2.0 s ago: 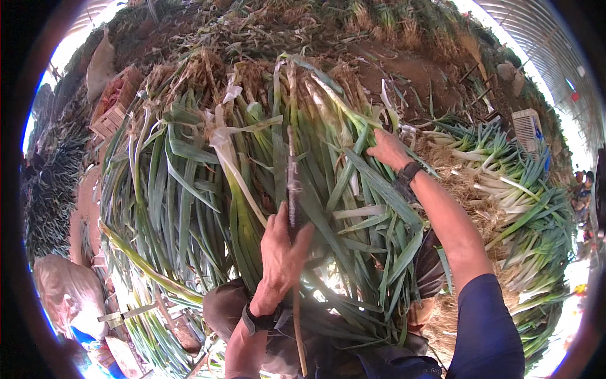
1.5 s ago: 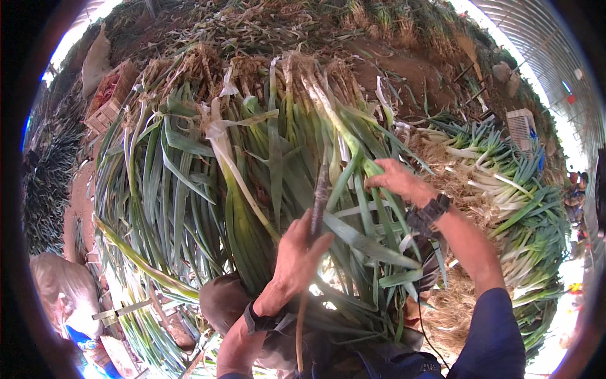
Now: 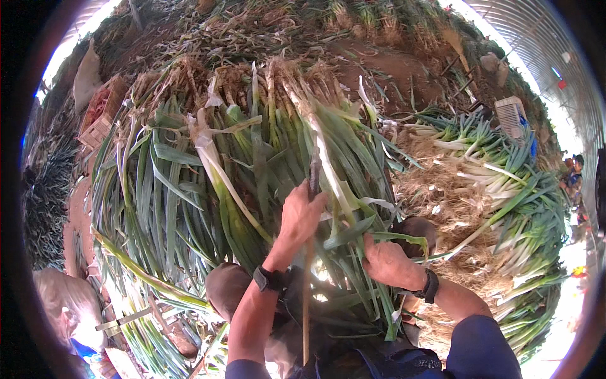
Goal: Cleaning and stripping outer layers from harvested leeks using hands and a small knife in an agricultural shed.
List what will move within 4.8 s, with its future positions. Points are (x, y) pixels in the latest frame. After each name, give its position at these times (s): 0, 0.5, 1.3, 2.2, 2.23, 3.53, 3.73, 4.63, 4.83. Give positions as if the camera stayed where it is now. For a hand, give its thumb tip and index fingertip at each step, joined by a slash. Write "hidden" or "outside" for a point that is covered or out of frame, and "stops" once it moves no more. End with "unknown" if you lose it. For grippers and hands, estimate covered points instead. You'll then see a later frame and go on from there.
air nozzle gun with hose: (313, 180) (330, 194) (258, 188) (313, 200) (314, 201) (313, 202) (312, 198) (228, 177) (197, 174)
leek: (348, 208) (370, 95) (244, 214) (244, 214) (244, 214) (244, 214) (244, 214) hidden hidden
leek: hidden hidden (322, 140) (341, 156) (342, 157) (353, 196) (363, 206) (294, 195) (244, 207)
left hand: (324, 194)/(315, 194) (330, 247)/(312, 206) (276, 224)/(248, 202) (320, 237)/(309, 215) (323, 240)/(312, 218) (323, 238)/(310, 219) (323, 224)/(311, 211) (248, 195)/(237, 179) (223, 197)/(208, 183)
right hand: (366, 259)/(369, 235) (368, 135)/(366, 104) (305, 186)/(301, 170) (343, 173)/(337, 170) (344, 176)/(338, 172) (359, 231)/(351, 205) (379, 244)/(369, 227) (320, 260)/(303, 217) (263, 228)/(262, 191)

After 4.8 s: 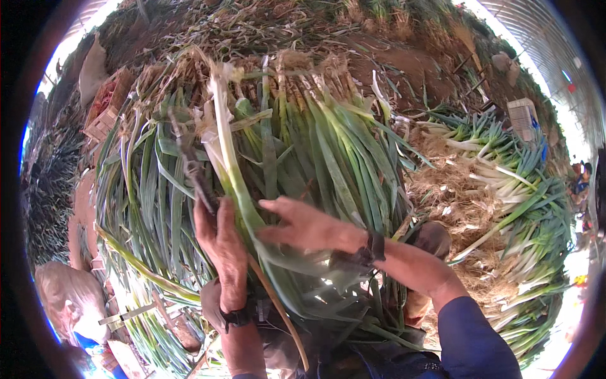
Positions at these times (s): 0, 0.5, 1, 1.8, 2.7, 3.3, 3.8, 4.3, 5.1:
air nozzle gun with hose: (196, 175) (296, 192) (327, 205) (323, 180) (336, 211) (252, 191) (283, 187) (311, 192) (319, 202)
leek: (246, 208) (234, 199) stops
leek: hidden (337, 147) (342, 176) (360, 229) (359, 172) (268, 195) (269, 220) stops
leek: hidden hidden hidden hidden hidden hidden (339, 120) (344, 140) (335, 186)
left hand: (224, 200)/(208, 185) (311, 230)/(287, 203) (339, 241)/(325, 224) (334, 203)/(323, 196) (339, 264)/(320, 226) (278, 227)/(248, 200) (301, 242)/(270, 208) (324, 234)/(301, 206) (327, 241)/(311, 223)
right hand: (266, 232)/(264, 193) (338, 158)/(344, 143) (340, 187)/(353, 177) (361, 251)/(349, 243) (354, 187)/(354, 175) (264, 213)/(264, 211) (345, 126)/(347, 110) (349, 141)/(349, 131) (350, 206)/(348, 195)

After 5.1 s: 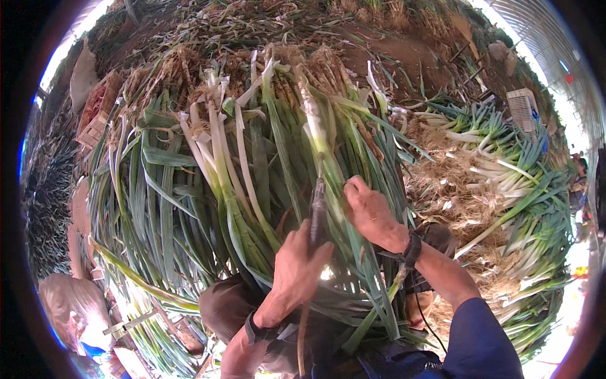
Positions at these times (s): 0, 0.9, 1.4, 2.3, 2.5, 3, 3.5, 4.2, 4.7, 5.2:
air nozzle gun with hose: (318, 204) (342, 183) (242, 177) (299, 183) (308, 191) (330, 217) (321, 194) (321, 179) (322, 190) (195, 181)
leek: (336, 185) (372, 209) (330, 192) (248, 201) (248, 201) (248, 201) (248, 201) (248, 201) (248, 201) hidden
leek: hidden hidden hidden (373, 114) (362, 133) (350, 188) (349, 216) (375, 239) (392, 230) (258, 223)
left hand: (327, 246)/(311, 225) (346, 215)/(334, 198) (268, 207)/(258, 194) (314, 224)/(289, 195) (321, 236)/(302, 202) (340, 258)/(324, 236) (335, 225)/(315, 206) (332, 202)/(311, 187) (334, 219)/(308, 199) (226, 207)/(203, 185)
right hand: (351, 206)/(349, 195) (380, 244)/(375, 224) (341, 252)/(326, 210) (371, 118)/(377, 116) (362, 150)/(365, 144) (343, 207)/(346, 189) (354, 238)/(357, 216) (379, 265)/(384, 240) (389, 255)/(382, 233) (249, 242)/(256, 214)

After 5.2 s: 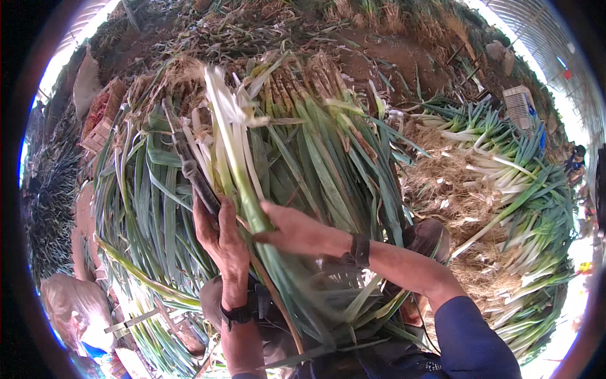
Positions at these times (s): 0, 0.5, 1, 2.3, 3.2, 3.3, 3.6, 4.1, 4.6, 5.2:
air nozzle gun with hose: (196, 178) (254, 183) (266, 176) (311, 194) (255, 180) (244, 178) (235, 178) (282, 182) (271, 188) (284, 188)
leek: (256, 218) (259, 190) (259, 190) (259, 190) (259, 190) (259, 190) hidden hidden hidden hidden
thick leek: hidden (322, 119) (319, 123) (348, 225) (347, 122) (335, 125) (267, 195) stops
leek: hidden hidden hidden hidden hidden hidden hidden hidden (326, 167) (336, 155)
left hand: (224, 201)/(204, 182) (277, 224)/(249, 196) (288, 222)/(257, 191) (327, 224)/(312, 208) (284, 212)/(260, 189) (272, 209)/(246, 188) (261, 215)/(234, 191) (299, 219)/(277, 195) (287, 219)/(267, 199) (298, 225)/(275, 202)
right hand: (246, 235)/(253, 210) (322, 121)/(325, 116) (313, 124)/(323, 125) (349, 254)/(352, 212) (341, 149)/(340, 92) (324, 151)/(323, 99) (285, 192)/(284, 162) (335, 144)/(342, 142) (323, 237)/(321, 230) (333, 171)/(336, 152)

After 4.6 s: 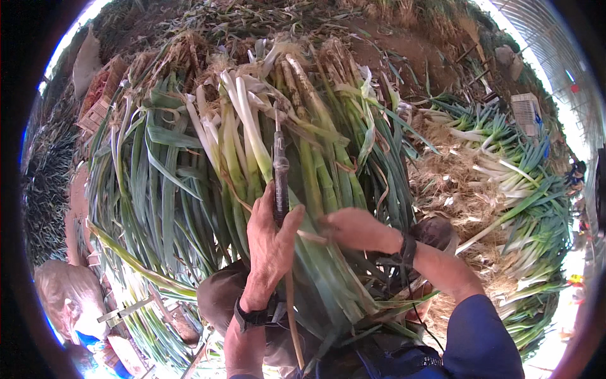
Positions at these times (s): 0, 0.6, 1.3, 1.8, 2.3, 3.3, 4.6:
air nozzle gun with hose: (280, 175) (294, 176) (319, 213) (323, 209) (323, 197) (308, 144) (269, 168)
leek: (341, 156) (348, 144) (330, 181) (340, 178) (356, 209) (389, 192) (254, 197)
left hand: (298, 210)/(274, 186) (309, 217)/(282, 190) (330, 254)/(308, 224) (335, 250)/(313, 222) (336, 237)/(316, 213) (319, 174)/(292, 158) (281, 193)/(277, 188)
right hand: (328, 229)/(326, 221) (341, 160)/(345, 141) (328, 206)/(336, 155) (330, 205)/(349, 160) (352, 241)/(359, 195) (391, 242)/(383, 194) (324, 222)/(329, 212)

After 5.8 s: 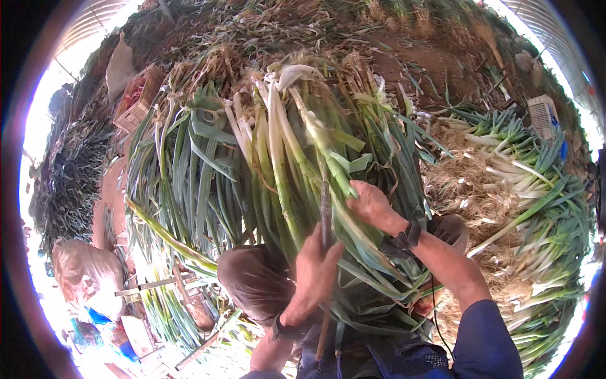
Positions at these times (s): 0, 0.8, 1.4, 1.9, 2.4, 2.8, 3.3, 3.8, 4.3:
air nozzle gun with hose: (326, 210) (321, 178) (322, 165) (326, 144) (306, 129) (189, 155) (215, 173) stops
leek: (341, 180) (360, 187) (361, 182) (361, 176) (367, 167) (320, 153) (317, 177) hidden hidden
bunch of peeled leeks: hidden hidden hidden hidden hidden (276, 181) (284, 184) (285, 192) (293, 184)
left hand: (337, 244)/(327, 222) (334, 203)/(324, 193) (333, 190)/(320, 182) (335, 162)/(319, 160) (317, 146)/(304, 146) (208, 170)/(179, 159) (267, 169)/(259, 169) (268, 172)/(264, 172) (269, 171)/(270, 174)
right hand: (348, 202)/(351, 189) (363, 197)/(356, 191) (370, 196)/(363, 175) (374, 190)/(365, 174) (378, 187)/(368, 166) (329, 181)/(322, 152) (294, 165)/(302, 157) (282, 186)/(289, 175) (308, 172)/(302, 168)

